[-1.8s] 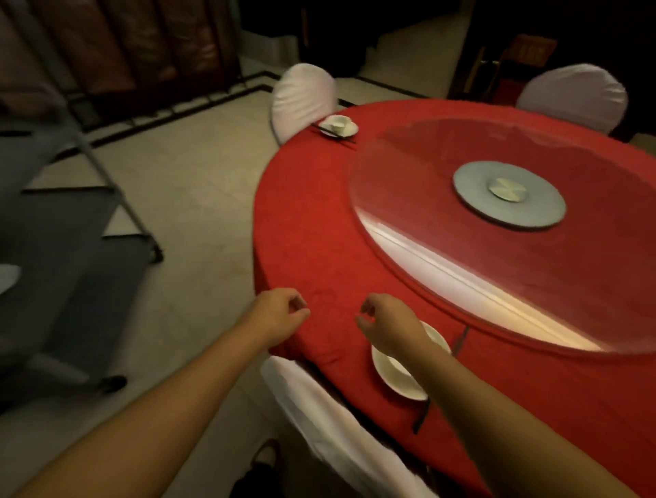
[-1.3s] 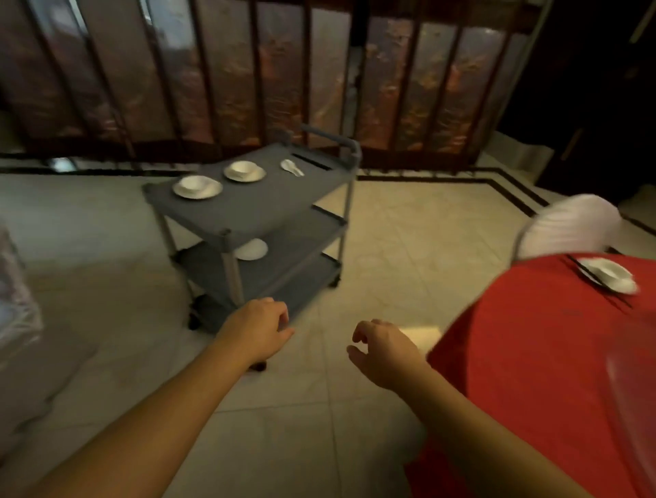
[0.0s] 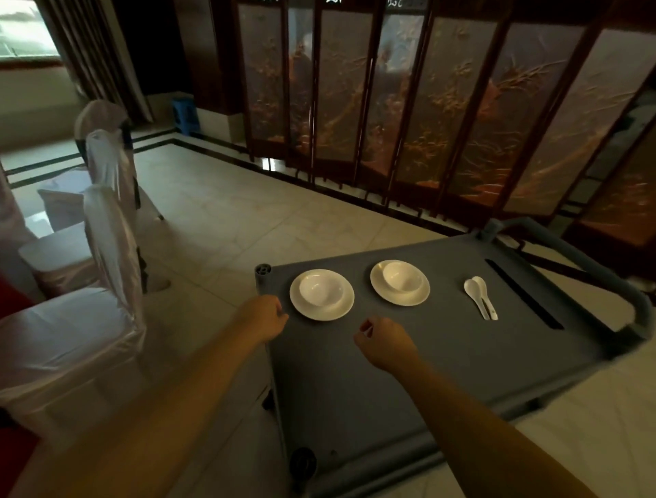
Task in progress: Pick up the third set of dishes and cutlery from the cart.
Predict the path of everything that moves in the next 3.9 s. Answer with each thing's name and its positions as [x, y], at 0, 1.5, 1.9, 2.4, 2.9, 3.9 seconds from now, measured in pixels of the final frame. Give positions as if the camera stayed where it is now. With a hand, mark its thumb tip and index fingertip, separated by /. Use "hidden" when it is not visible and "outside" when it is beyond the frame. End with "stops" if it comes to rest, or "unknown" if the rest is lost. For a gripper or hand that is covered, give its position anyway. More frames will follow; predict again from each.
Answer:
white bowl on plate: [322, 293] [383, 318] [473, 348] [508, 315] [455, 271] [454, 279]
left hand: [286, 312]/[279, 312] [352, 317]/[348, 305] [434, 353]/[433, 339] [471, 318]/[471, 302] [429, 280]/[420, 268] [434, 293]/[421, 282]
right hand: [357, 335]/[361, 333] [419, 344]/[412, 333] [525, 367]/[509, 356] [553, 320]/[542, 319] [513, 306]/[512, 309] [490, 303]/[488, 308]

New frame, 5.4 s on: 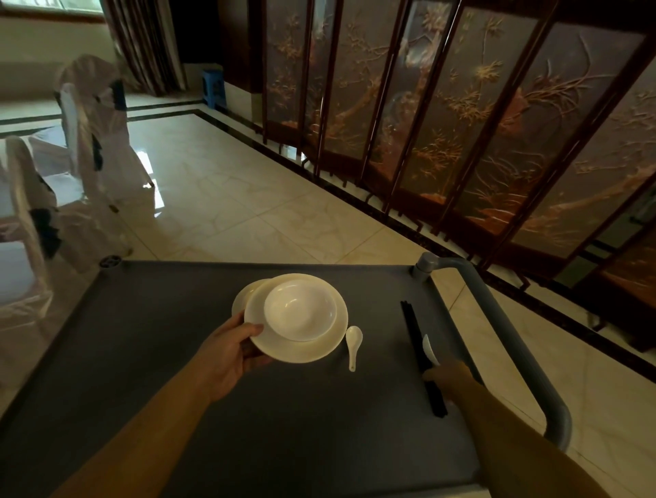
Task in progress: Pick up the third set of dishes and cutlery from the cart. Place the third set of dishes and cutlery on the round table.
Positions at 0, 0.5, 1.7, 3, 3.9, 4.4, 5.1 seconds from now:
white bowl on plate: [297, 316] [298, 316] outside hidden hidden hidden hidden
white ceramic spoon: [429, 350] [416, 347] outside hidden hidden hidden hidden
pair of black chopsticks: [422, 357] [420, 345] outside hidden hidden hidden hidden
left hand: [263, 329]/[261, 308] [263, 329]/[259, 310] outside unknown
right hand: [428, 384]/[437, 383] [420, 371]/[427, 376] outside/[6, 490] unknown

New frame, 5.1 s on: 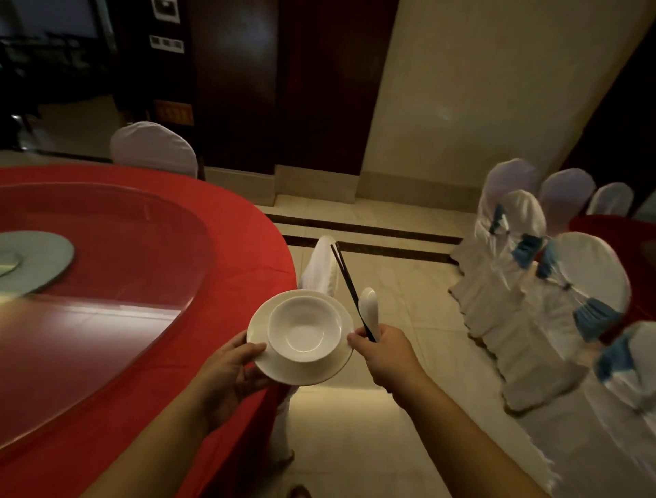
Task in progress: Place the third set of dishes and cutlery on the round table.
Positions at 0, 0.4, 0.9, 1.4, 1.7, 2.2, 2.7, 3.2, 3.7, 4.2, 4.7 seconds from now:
white bowl on plate: [301, 335] [282, 251] [249, 252] [250, 277] [247, 293] [252, 302] [253, 298] [253, 296] [258, 285] stops
white ceramic spoon: [369, 310] [321, 221] [267, 218] [250, 242] [250, 259] [257, 269] [262, 256] [261, 258] [256, 258] [258, 263] [260, 262]
pair of black chopsticks: [354, 293] [307, 216] [253, 217] [241, 241] [237, 261] [244, 271] [255, 258] [262, 263] stops
left hand: [263, 350]/[270, 331] [258, 259]/[257, 248] [238, 264]/[234, 255] [256, 285]/[243, 285] [251, 302]/[238, 302] [253, 313]/[242, 311] [252, 300]/[248, 305] [245, 296]/[243, 307] [284, 262]/[283, 273] [283, 266]/[281, 270] [285, 269]/[284, 269]
right hand: [350, 333]/[353, 342] [313, 243]/[317, 246] [275, 235]/[280, 235] [266, 252]/[269, 251] [263, 267]/[268, 269] [264, 276]/[273, 276] [269, 262]/[274, 267] [268, 266]/[273, 273] [263, 267]/[264, 277] [262, 271]/[262, 281] [264, 270]/[273, 279]

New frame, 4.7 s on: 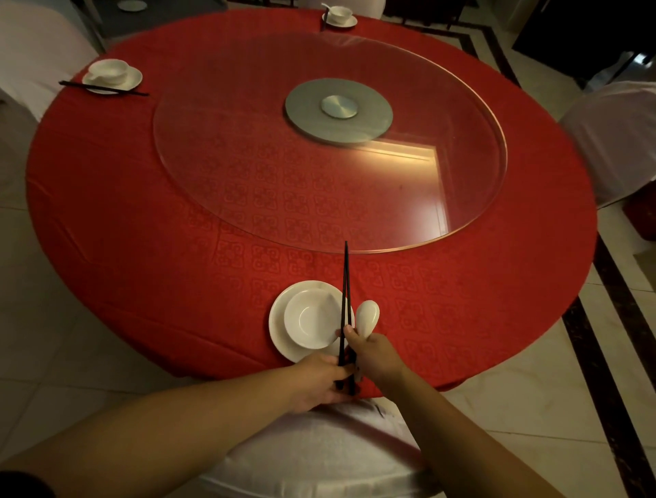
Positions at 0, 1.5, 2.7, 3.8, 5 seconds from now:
white ceramic spoon: [366, 318] [370, 323] [376, 314] [376, 303] [369, 306]
pair of black chopsticks: [346, 315] [349, 324] stops
left hand: [356, 368]/[362, 368] [350, 374]/[362, 371] [268, 318]/[273, 304] [289, 311]/[289, 299] [290, 311]/[291, 299]
right hand: [347, 328]/[340, 348] [342, 343]/[354, 347] [354, 333]/[357, 328] [353, 323]/[358, 323] [353, 315]/[361, 335]

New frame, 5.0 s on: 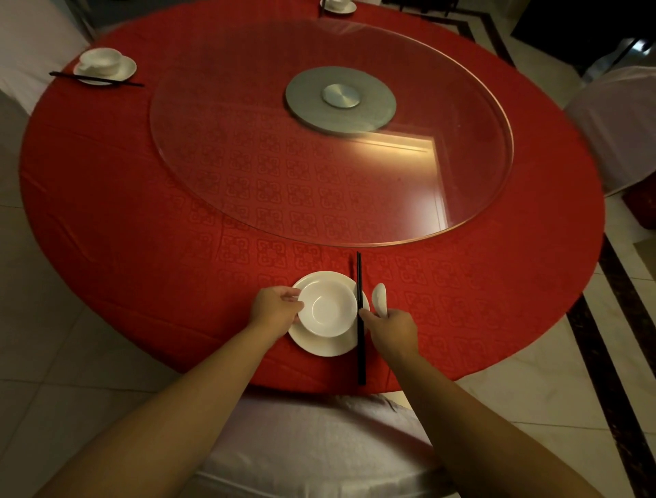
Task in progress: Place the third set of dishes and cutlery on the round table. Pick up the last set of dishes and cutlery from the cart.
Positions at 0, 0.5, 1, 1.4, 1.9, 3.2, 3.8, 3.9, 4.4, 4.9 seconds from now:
white ceramic spoon: [380, 300] [339, 299] [330, 309] [329, 310] [325, 313] hidden hidden hidden hidden hidden
left hand: [300, 306]/[301, 294] [300, 306]/[300, 295] [299, 308]/[298, 297] [300, 309]/[298, 298] [281, 291]/[275, 283] outside outside outside outside outside
right hand: [365, 309]/[373, 329] [355, 300]/[352, 299] [346, 306]/[349, 304] [345, 305]/[350, 303] [343, 297]/[346, 285] outside outside outside outside outside

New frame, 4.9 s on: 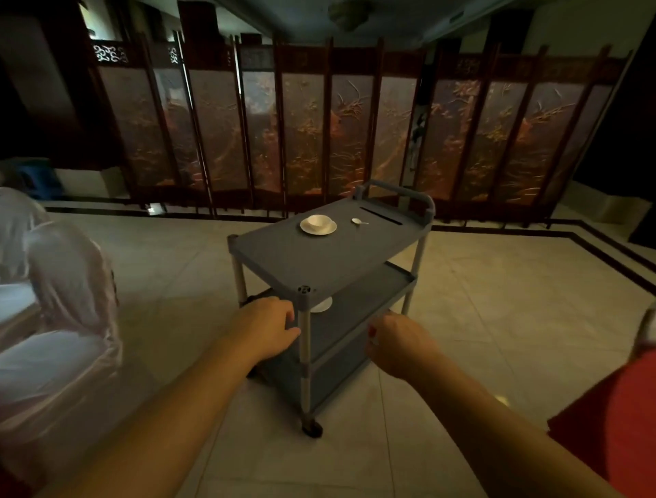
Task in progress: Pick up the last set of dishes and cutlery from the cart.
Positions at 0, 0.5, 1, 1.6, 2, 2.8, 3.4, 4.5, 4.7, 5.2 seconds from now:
white bowl on plate: [318, 224] [318, 224] [318, 224] [318, 224] [320, 226] [336, 215] [337, 215] [346, 212] [346, 210] [369, 198]
white ceramic spoon: [358, 221] [358, 221] [358, 221] [358, 221] [358, 221] [358, 220] [355, 223] [381, 217] [383, 212] [398, 188]
pair of black chopsticks: [380, 216] [380, 216] [380, 216] [380, 216] [380, 216] [380, 216] [380, 216] [377, 216] [376, 213] [392, 184]
left hand: [301, 331]/[291, 325] [334, 233]/[327, 231] [321, 222]/[315, 225] [304, 231]/[295, 230] [308, 234]/[304, 233] [327, 221]/[319, 221] [329, 222]/[320, 221] [339, 219]/[330, 218] [339, 217]/[331, 216] [358, 203]/[353, 201]
right hand: [368, 340]/[372, 344] [371, 234]/[374, 234] [356, 218]/[358, 220] [337, 224]/[338, 223] [337, 231]/[335, 229] [358, 212]/[360, 217] [360, 224]/[360, 225] [389, 223]/[390, 221] [388, 219]/[390, 218] [394, 192]/[394, 197]

